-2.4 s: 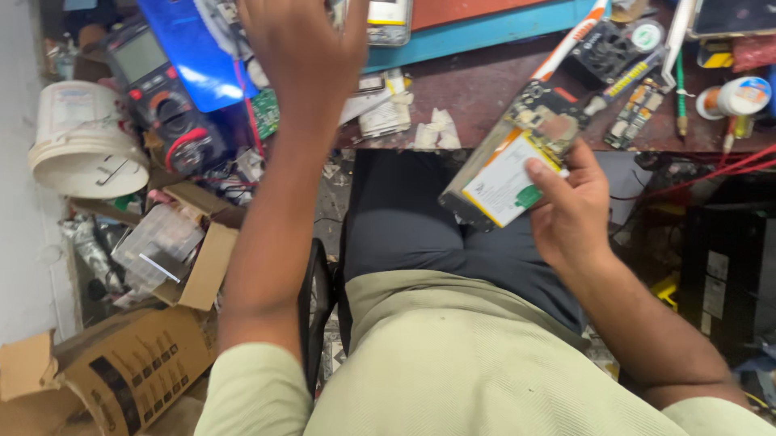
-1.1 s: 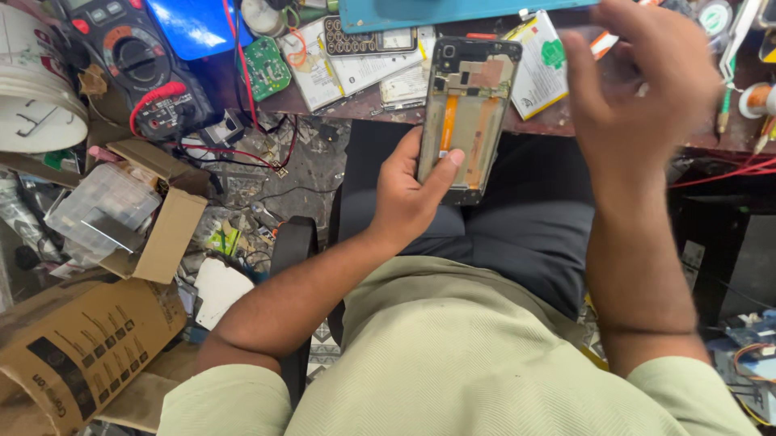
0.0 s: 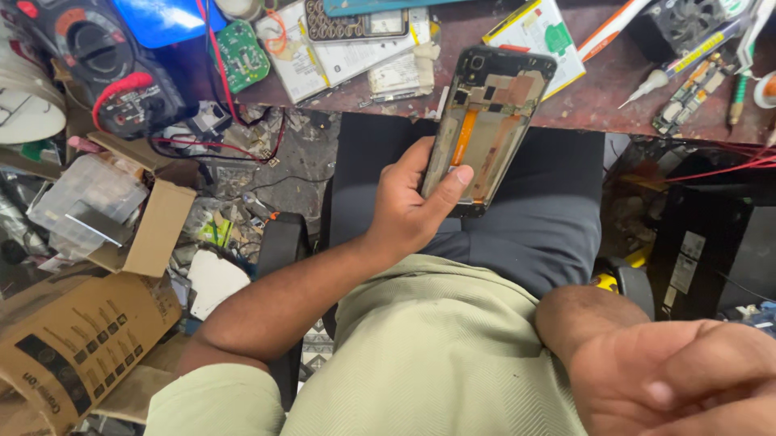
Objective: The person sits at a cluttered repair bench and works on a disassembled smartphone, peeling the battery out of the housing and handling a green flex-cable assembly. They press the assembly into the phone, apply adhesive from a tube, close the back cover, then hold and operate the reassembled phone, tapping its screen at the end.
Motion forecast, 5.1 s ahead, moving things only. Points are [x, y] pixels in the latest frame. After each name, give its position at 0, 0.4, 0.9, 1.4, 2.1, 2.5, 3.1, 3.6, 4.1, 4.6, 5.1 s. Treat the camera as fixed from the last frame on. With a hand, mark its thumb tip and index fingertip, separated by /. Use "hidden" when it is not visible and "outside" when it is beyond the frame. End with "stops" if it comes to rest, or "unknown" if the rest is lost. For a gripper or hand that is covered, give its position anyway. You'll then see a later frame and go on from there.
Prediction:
gray phone housing frame: [487, 128] [495, 133] [505, 136] [502, 132] [498, 130] [497, 128] [486, 123] [453, 102] [448, 98] [463, 98] [699, 126]
left hand: [465, 171]/[464, 160] [462, 170]/[467, 153] [469, 173]/[474, 142] [467, 174]/[471, 141] [464, 170]/[468, 140] [464, 169]/[468, 139] [459, 159]/[461, 134] [386, 131]/[455, 112] [421, 159]/[447, 106] [428, 177]/[446, 123] [435, 180]/[465, 116]
right hand: [663, 423]/[652, 426] [511, 142]/[570, 120] [511, 137]/[577, 106] [502, 139]/[569, 107] [501, 133]/[559, 99] [500, 133]/[561, 103] [512, 128]/[564, 104] [461, 165]/[516, 105] [435, 187]/[549, 88] [453, 190]/[592, 89] [618, 166]/outside

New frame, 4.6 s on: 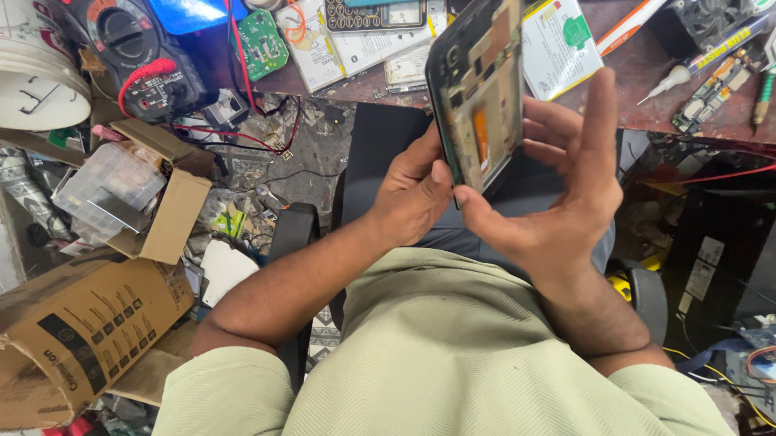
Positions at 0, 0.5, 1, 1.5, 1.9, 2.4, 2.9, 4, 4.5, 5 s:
gray phone housing frame: [478, 91] [718, 118] [614, 32] outside outside [575, 42] stops
green display panel with orange flex cable: hidden [477, 108] [462, 104] [456, 106] [453, 126] [444, 232] [485, 200] [438, 221] [459, 227] [470, 230]
green-handled craft knife: [764, 96] [764, 96] [764, 96] [764, 96] [764, 96] [764, 96] [764, 96] [764, 96] [769, 114] [662, 152]
left hand: [440, 171]/[460, 117] [447, 172]/[479, 110] [424, 150]/[476, 96] [445, 172]/[445, 64] [466, 206]/[432, 78] [478, 208]/[411, 223] [462, 255]/[439, 123] [439, 155]/[443, 153] [466, 160]/[474, 151] [472, 159]/[487, 158]
right hand: [464, 184]/[610, 83] [634, 161]/outside [676, 54]/[640, 3] [625, 33]/outside [628, 24]/outside [468, 166]/[449, 127] [500, 139]/[503, 90] [765, 90]/outside [715, 162]/[742, 145] [741, 223]/outside

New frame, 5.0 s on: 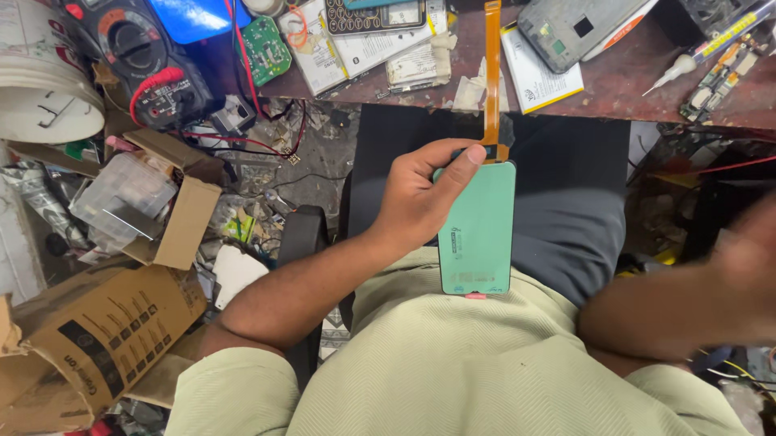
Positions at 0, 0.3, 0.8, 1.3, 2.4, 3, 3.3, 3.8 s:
green display panel with orange flex cable: [477, 228] [473, 219] [474, 224] [473, 219] stops
green-handled craft knife: [669, 141] [573, 177] [562, 202] [560, 200] [554, 199] [539, 202] [534, 204] [541, 215]
left hand: [476, 156]/[492, 155] [463, 144]/[481, 140] [473, 155]/[487, 152] [475, 160]/[481, 152] [471, 161]/[482, 152] [465, 153]/[480, 154] [460, 151]/[477, 150] [467, 158]/[482, 152]
right hand: [754, 212]/outside [534, 147]/[555, 129] [529, 170]/[557, 166] [520, 174]/[551, 168] [518, 177]/[542, 169] [508, 177]/[532, 168] [503, 178]/[531, 168] [487, 169]/[519, 165]

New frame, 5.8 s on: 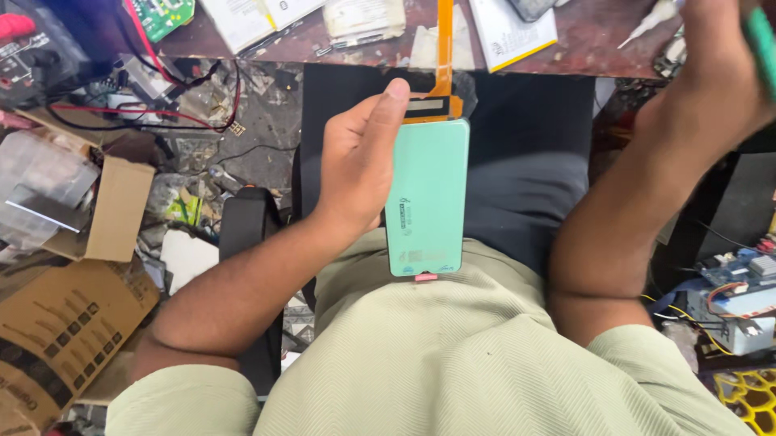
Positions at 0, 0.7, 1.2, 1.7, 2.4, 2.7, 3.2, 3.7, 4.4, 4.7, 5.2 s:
green display panel with orange flex cable: [428, 197] [426, 196] [433, 184] [440, 181] [446, 188] [447, 190] [443, 187] [437, 186] [430, 185] [427, 184] [424, 181]
left hand: [395, 93]/[436, 112] [396, 91]/[434, 119] [402, 78]/[437, 109] [405, 75]/[444, 107] [463, 151]/[465, 103] [461, 144]/[465, 126] [459, 142]/[464, 119] [453, 156]/[458, 104] [396, 108]/[463, 103] [418, 99]/[461, 98] [437, 114]/[477, 100]

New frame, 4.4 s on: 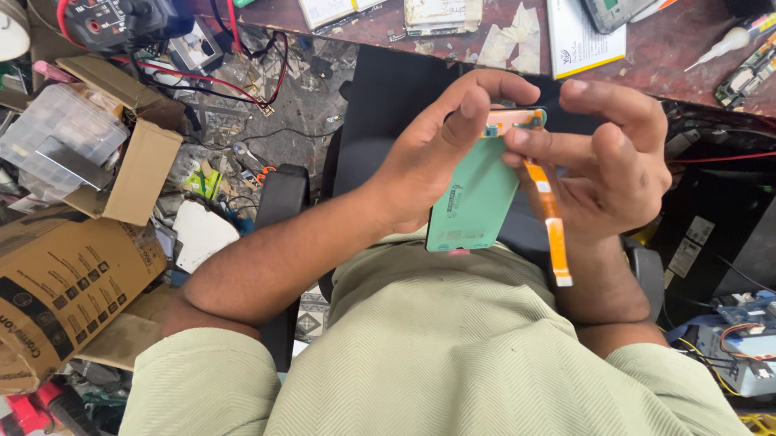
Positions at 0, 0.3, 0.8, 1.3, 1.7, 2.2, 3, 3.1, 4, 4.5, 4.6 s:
green display panel with orange flex cable: [480, 182] [477, 180] [473, 177] [464, 157] [464, 155] [464, 153] [449, 169] stops
left hand: [465, 101]/[521, 106] [484, 95]/[520, 101] [499, 113]/[536, 104] [480, 97]/[517, 79] [482, 100]/[510, 71] [486, 101]/[511, 74] [465, 55]/[521, 87] [467, 55]/[520, 89] [467, 42]/[519, 93] stops
right hand: [506, 143]/[613, 115] [503, 144]/[599, 113] [501, 146]/[577, 116] [467, 220]/[523, 146] [573, 279]/[619, 150] [576, 210]/[628, 100] [482, 175]/[447, 188] [485, 181]/[459, 189] [481, 119]/[496, 107] stops

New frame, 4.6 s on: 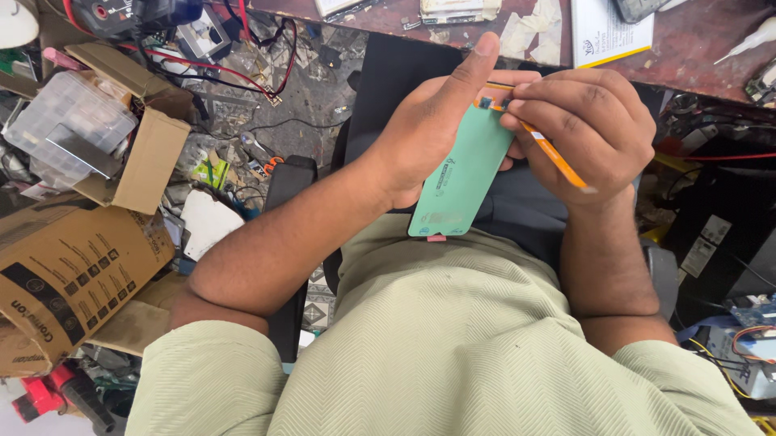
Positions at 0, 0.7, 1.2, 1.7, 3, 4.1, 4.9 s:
green display panel with orange flex cable: [463, 167] [463, 167] [463, 164] [469, 155] [500, 147] [507, 127] [517, 128]
left hand: [483, 34]/[538, 87] [485, 35]/[538, 86] [488, 54]/[542, 82] [507, 91]/[534, 82] [508, 146]/[550, 101] [426, 118]/[485, 78] [438, 74]/[497, 88]
right hand: [495, 107]/[517, 100] [493, 106]/[518, 101] [487, 124]/[505, 113] [452, 182]/[500, 124] [503, 192]/[522, 133] [541, 153]/[553, 94] [557, 151]/[570, 90]

